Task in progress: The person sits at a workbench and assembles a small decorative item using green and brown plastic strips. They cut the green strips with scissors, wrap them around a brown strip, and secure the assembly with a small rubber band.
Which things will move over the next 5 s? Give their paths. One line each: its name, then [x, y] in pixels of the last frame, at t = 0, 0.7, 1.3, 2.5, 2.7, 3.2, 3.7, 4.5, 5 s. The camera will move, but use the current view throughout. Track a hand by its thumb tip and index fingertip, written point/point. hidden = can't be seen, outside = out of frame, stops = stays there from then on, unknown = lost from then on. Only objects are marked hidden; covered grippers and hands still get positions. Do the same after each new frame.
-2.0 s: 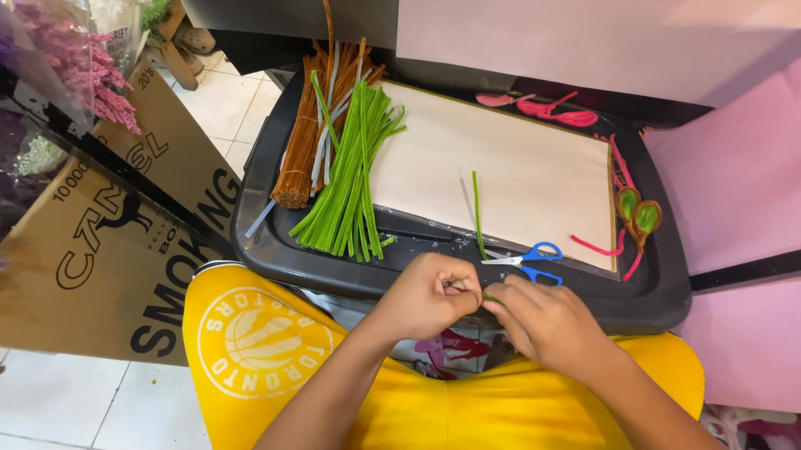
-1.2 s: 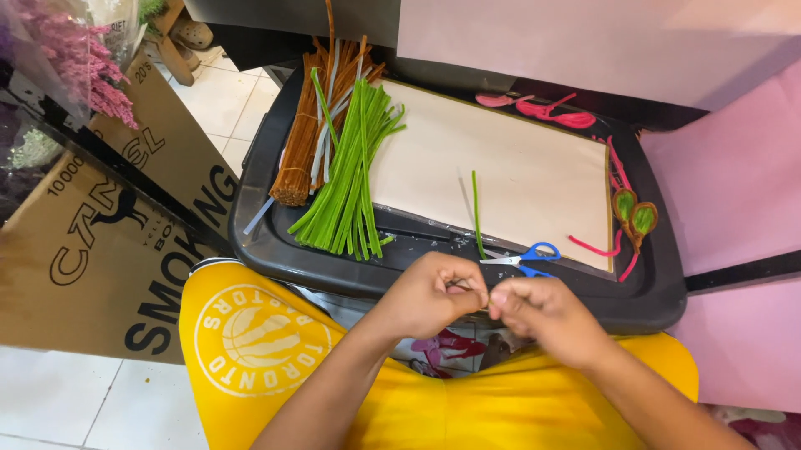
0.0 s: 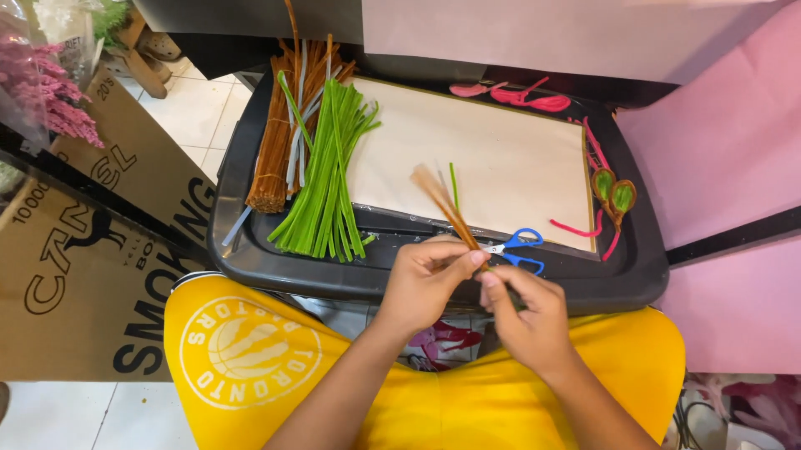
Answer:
green and brown pipe-cleaner leaf: [476, 251] [445, 245] [451, 220] [460, 201] [462, 205] [464, 204] [465, 208] [461, 203] [457, 203]
single green pipe cleaner: [456, 200] [460, 207] [439, 257] stops
left hand: [485, 255]/[487, 260] [439, 228]/[444, 228] [444, 194]/[449, 199] [463, 225]/[455, 208] [454, 214]/[456, 206] [454, 217]/[455, 211] [457, 221]/[460, 210] [457, 223]/[451, 177] [459, 221]/[450, 193]
right hand: [487, 275]/[476, 289] [464, 225]/[461, 212] [465, 227]/[463, 203] [470, 220]/[467, 213] [474, 223]/[468, 214] [479, 223]/[482, 223] [475, 227]/[473, 224] [471, 190]/[465, 188] [463, 199]/[461, 196]

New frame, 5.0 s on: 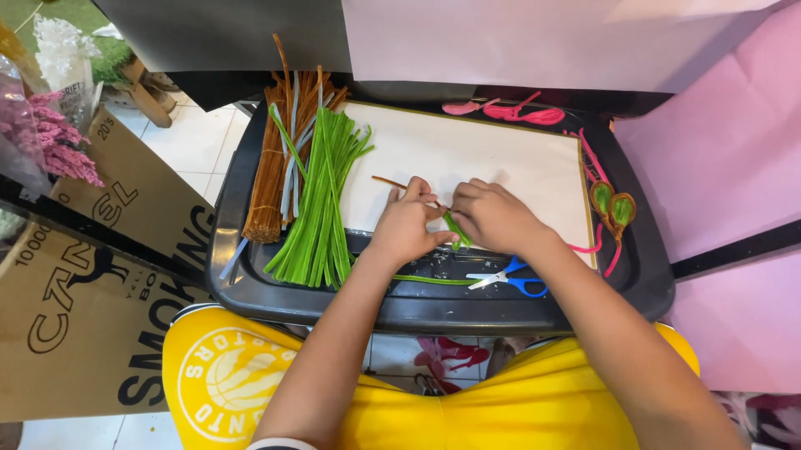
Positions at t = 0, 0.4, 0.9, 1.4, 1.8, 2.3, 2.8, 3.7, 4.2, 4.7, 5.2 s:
green and brown pipe-cleaner leaf: [451, 221] [447, 219] [442, 218] [447, 223] [450, 221] [463, 224] [466, 224] [455, 241] [464, 243] [460, 253] [461, 270]
left hand: [453, 240]/[444, 212] [439, 236]/[444, 216] [423, 215]/[433, 216] [436, 223]/[438, 224] [431, 223]/[435, 229] [447, 224]/[451, 224] [438, 228]/[450, 228] [452, 244]/[457, 254] [468, 253]/[471, 242] [469, 255]/[468, 245] [475, 267]/[475, 263]
right hand: [456, 217]/[455, 214] [451, 240]/[452, 227] [452, 235]/[451, 231] [456, 228]/[452, 228] [470, 235]/[457, 230] [475, 230]/[466, 229] [481, 229]/[474, 220] [460, 242]/[458, 233] [465, 240]/[466, 247] [460, 245]/[461, 256] [459, 254]/[462, 261]

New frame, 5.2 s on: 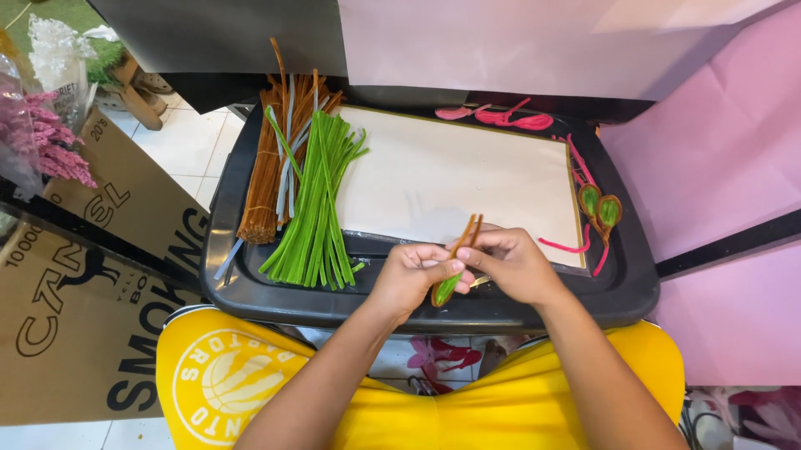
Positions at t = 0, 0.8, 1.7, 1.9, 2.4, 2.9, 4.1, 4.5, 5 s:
green and brown pipe-cleaner leaf: [454, 269] [451, 276] [478, 296] [479, 272] [471, 299] [451, 236] [454, 243] [449, 262] [441, 241]
left hand: [468, 266]/[467, 262] [462, 274]/[464, 269] [467, 299]/[467, 317] [470, 279]/[473, 301] [461, 305]/[460, 322] [451, 249]/[445, 262] [454, 256]/[445, 248] [462, 267]/[470, 273] [434, 249]/[434, 237]
right hand: [452, 253]/[455, 260] [456, 264]/[452, 256] [473, 288]/[464, 290] [477, 261]/[476, 256] [467, 284]/[461, 291] [456, 239]/[454, 245] [459, 243]/[457, 252] [454, 260]/[450, 255] [442, 245]/[431, 256]

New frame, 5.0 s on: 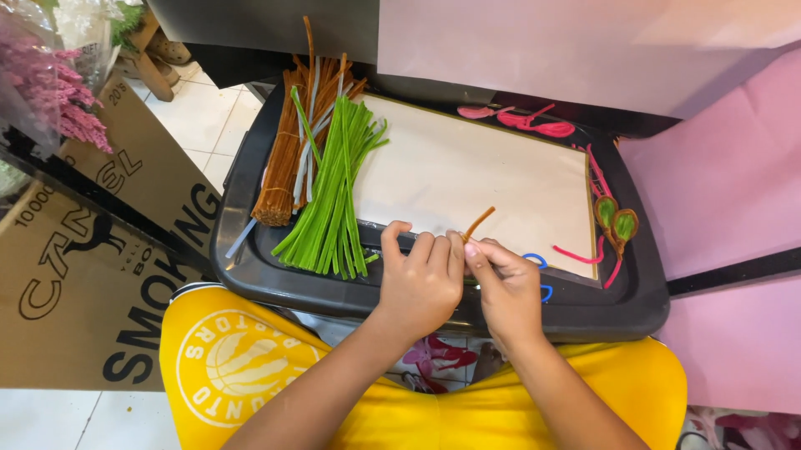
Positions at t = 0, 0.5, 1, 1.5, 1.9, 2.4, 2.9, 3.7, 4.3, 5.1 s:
green and brown pipe-cleaner leaf: [464, 241] [473, 250] [468, 267] [459, 253] [461, 251] [465, 257] [468, 252] [457, 264] [460, 268] [479, 280]
left hand: [457, 249]/[458, 237] [460, 256]/[467, 250] [466, 275]/[466, 297] [457, 257]/[456, 262] [448, 258]/[450, 257] [458, 261]/[460, 259] [458, 259]/[459, 256] [467, 264]/[470, 267] [466, 269]/[473, 274] [473, 286]/[465, 290]
right hand: [464, 245]/[453, 255] [473, 252]/[475, 269] [469, 264]/[478, 281] [470, 257]/[466, 258] [467, 261]/[460, 261] [465, 262]/[468, 250] [469, 247]/[465, 249] [474, 258]/[465, 254] [478, 263]/[468, 260] [473, 285]/[474, 296]

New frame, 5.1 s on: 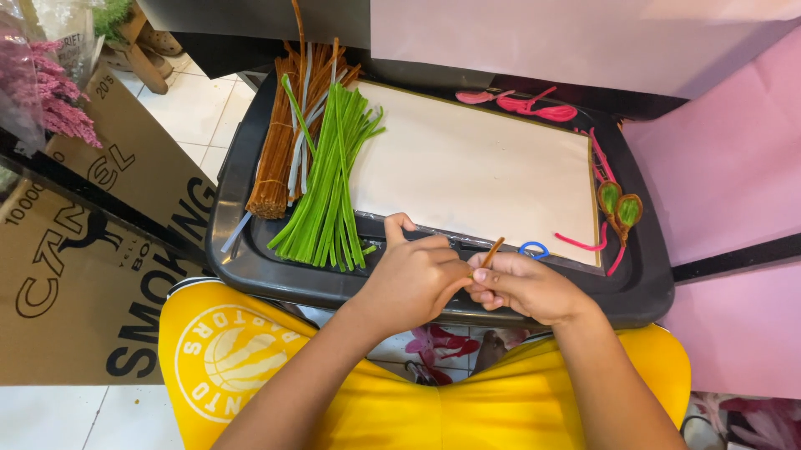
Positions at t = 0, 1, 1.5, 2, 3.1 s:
green and brown pipe-cleaner leaf: [479, 269] [465, 209] [494, 237] [473, 237] [478, 242]
left hand: [472, 275]/[465, 280] [457, 233]/[467, 242] [476, 253]/[477, 281] [467, 247]/[475, 273] [470, 253]/[468, 279]
right hand: [473, 274]/[474, 285] [481, 250]/[493, 202] [481, 242]/[466, 244] [481, 244]/[471, 243] [478, 244]/[468, 236]

